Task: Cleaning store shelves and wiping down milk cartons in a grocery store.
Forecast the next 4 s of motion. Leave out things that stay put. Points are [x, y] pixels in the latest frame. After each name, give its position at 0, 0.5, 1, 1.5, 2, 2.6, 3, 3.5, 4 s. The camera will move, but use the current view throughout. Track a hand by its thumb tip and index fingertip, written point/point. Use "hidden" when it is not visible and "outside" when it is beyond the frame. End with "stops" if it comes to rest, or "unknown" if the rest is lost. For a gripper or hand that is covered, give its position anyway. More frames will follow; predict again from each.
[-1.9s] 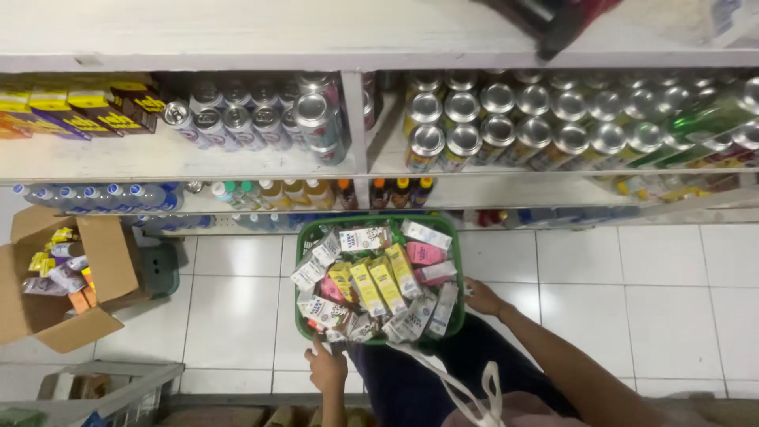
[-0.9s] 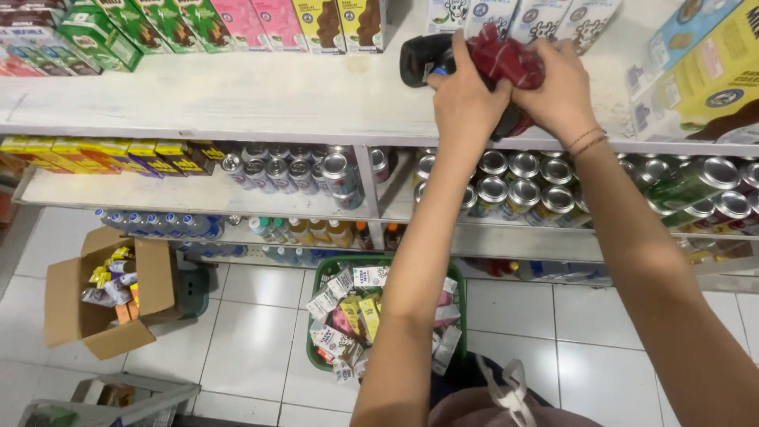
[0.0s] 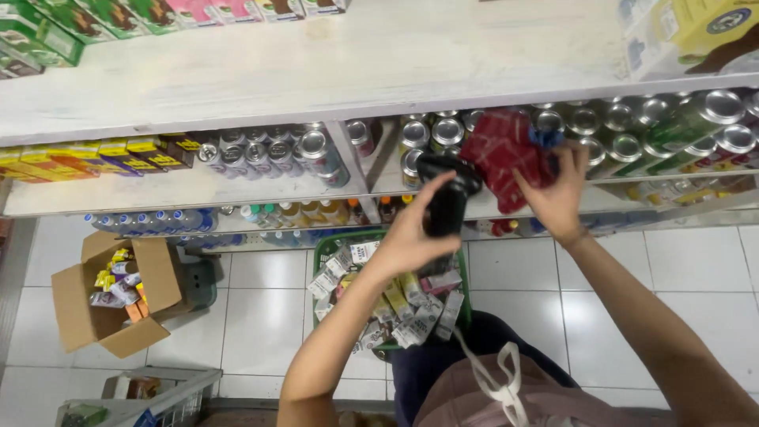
black barcode scanner: [446, 199] [445, 123] [449, 123] [443, 139] stops
red checked cloth: [504, 154] [478, 126] [503, 131] stops
blue cloth: [546, 140] [504, 113] [546, 113] [505, 205] [351, 107] [325, 62] [396, 36] [570, 51] [518, 69]
left hand: [455, 248]/[453, 172] [463, 135]/[442, 94] [460, 142]/[444, 104] [486, 229]/[508, 178] [361, 135]/[342, 97] [350, 62]/[304, 21] [409, 44]/[405, 32] [551, 85]/[555, 81] [515, 113]/[538, 81]
right hand: [516, 173]/[548, 154] [497, 114]/[512, 90] [587, 109]/[585, 99] [559, 178]/[540, 176] [603, 94]/[614, 80] [560, 51]/[558, 17] [565, 51]/[570, 5] [595, 57]/[604, 12] [592, 27]/[584, 13]

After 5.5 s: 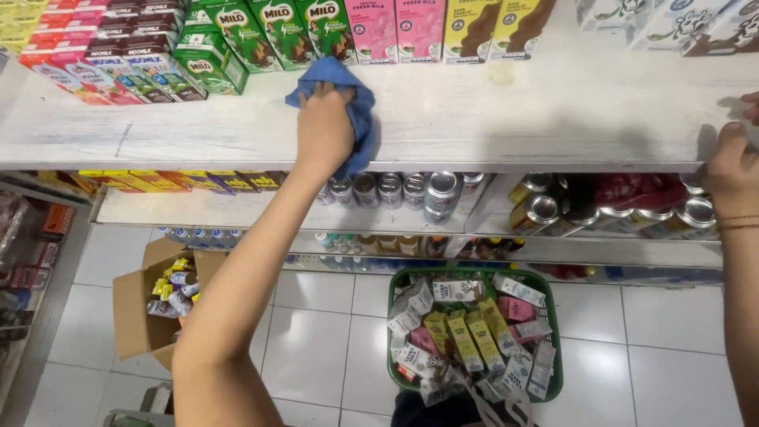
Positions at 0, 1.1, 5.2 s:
blue cloth: [340, 107] [283, 91] [234, 145]
left hand: [340, 109]/[350, 90] [291, 117]/[285, 86] [240, 175]/[231, 149]
right hand: [730, 129]/[732, 115] [610, 125]/[619, 107] [444, 137]/[449, 110]

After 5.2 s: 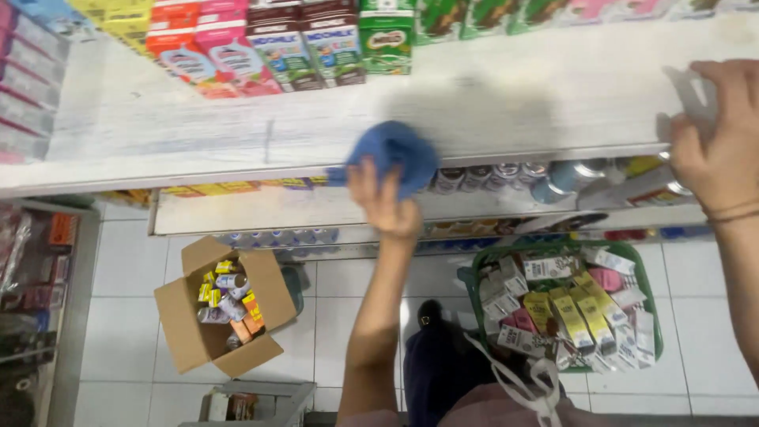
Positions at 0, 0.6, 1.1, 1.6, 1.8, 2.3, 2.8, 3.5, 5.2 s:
blue cloth: [391, 158] [488, 74] [713, 39] [748, 124] [618, 144] outside outside outside hidden
left hand: [395, 191]/[394, 164] [482, 112]/[470, 75] [707, 88]/[698, 83] [649, 155]/[653, 145] [563, 177]/[587, 157] outside outside outside unknown
right hand: [694, 119]/[707, 86] [679, 113]/[693, 60] outside outside outside outside outside outside outside

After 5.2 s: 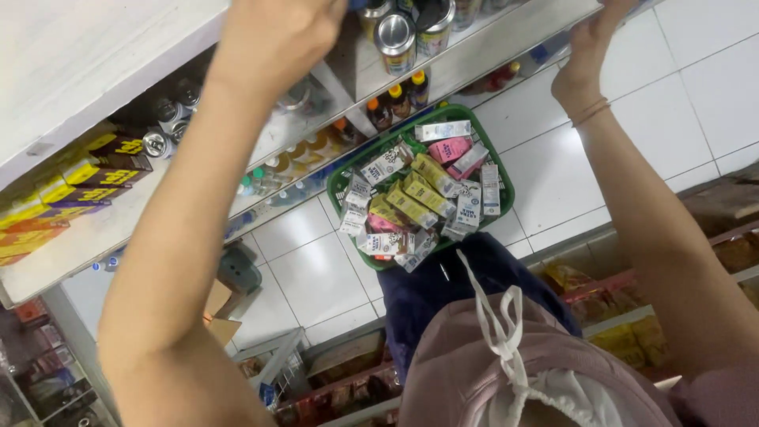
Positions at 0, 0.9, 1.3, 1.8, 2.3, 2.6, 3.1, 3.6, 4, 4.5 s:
red checked cloth: hidden outside outside [445, 131] outside outside outside outside outside outside
blue cloth: hidden [386, 196] [395, 193] [394, 205] [393, 217] stops
right hand: [580, 27]/outside outside outside [465, 60]/[441, 81] outside outside outside outside outside outside

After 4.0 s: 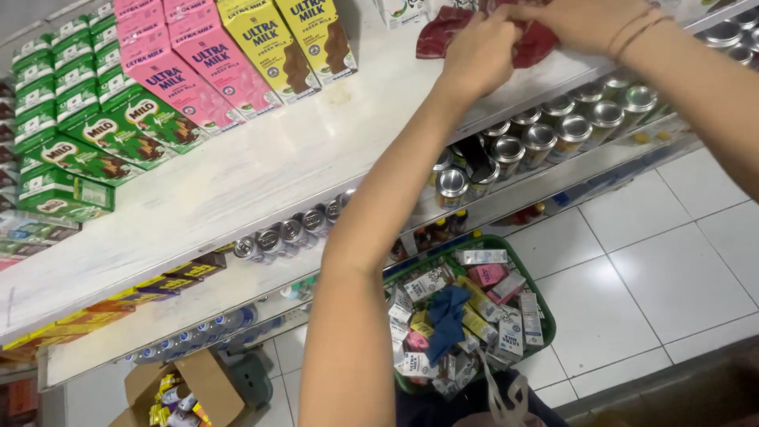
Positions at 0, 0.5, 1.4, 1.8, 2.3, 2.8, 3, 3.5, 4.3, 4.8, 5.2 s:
red checked cloth: [498, 36] [377, 88] [218, 187] [164, 176] [142, 215] [122, 243] [115, 230] outside outside outside outside
left hand: [506, 53]/[520, 41] [377, 109]/[384, 100] [210, 204]/[220, 192] [165, 186]/[171, 166] [141, 232]/[141, 212] [125, 258]/[126, 236] [126, 239]/[136, 219] outside outside outside outside
right hand: [541, 21]/[514, 12] [432, 81]/[413, 89] [284, 180]/[252, 182] [211, 182]/[189, 180] [189, 212]/[185, 204] [174, 235]/[171, 229] [165, 233]/[162, 226] [33, 328]/[12, 317] [3, 327]/outside outside outside

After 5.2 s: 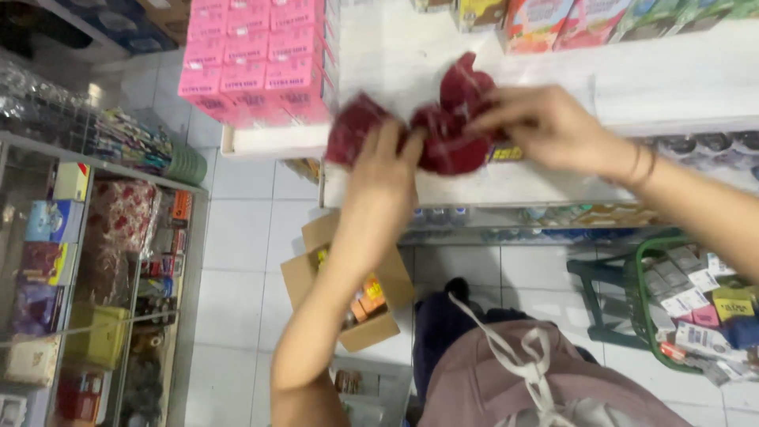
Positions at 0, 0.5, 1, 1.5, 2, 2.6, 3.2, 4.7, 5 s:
red checked cloth: [427, 130] [568, 172] [302, 174] [463, 165] [590, 224] [559, 202] [650, 191] stops
blue cloth: outside outside outside outside outside outside outside outside [727, 351]
left hand: [402, 166]/[413, 141] [525, 183]/[531, 170] [285, 183]/[278, 180] [434, 176]/[434, 171] [567, 254]/[565, 214] [541, 218]/[539, 199] [618, 241]/[624, 205] [741, 336]/[729, 327] [702, 349]/[688, 341]
right hand: [507, 139]/[469, 132] [595, 196]/[592, 174] [359, 205]/[350, 197] [516, 193]/[509, 190] [555, 250]/[561, 227] [615, 403]/[619, 386] outside/[748, 418] outside outside

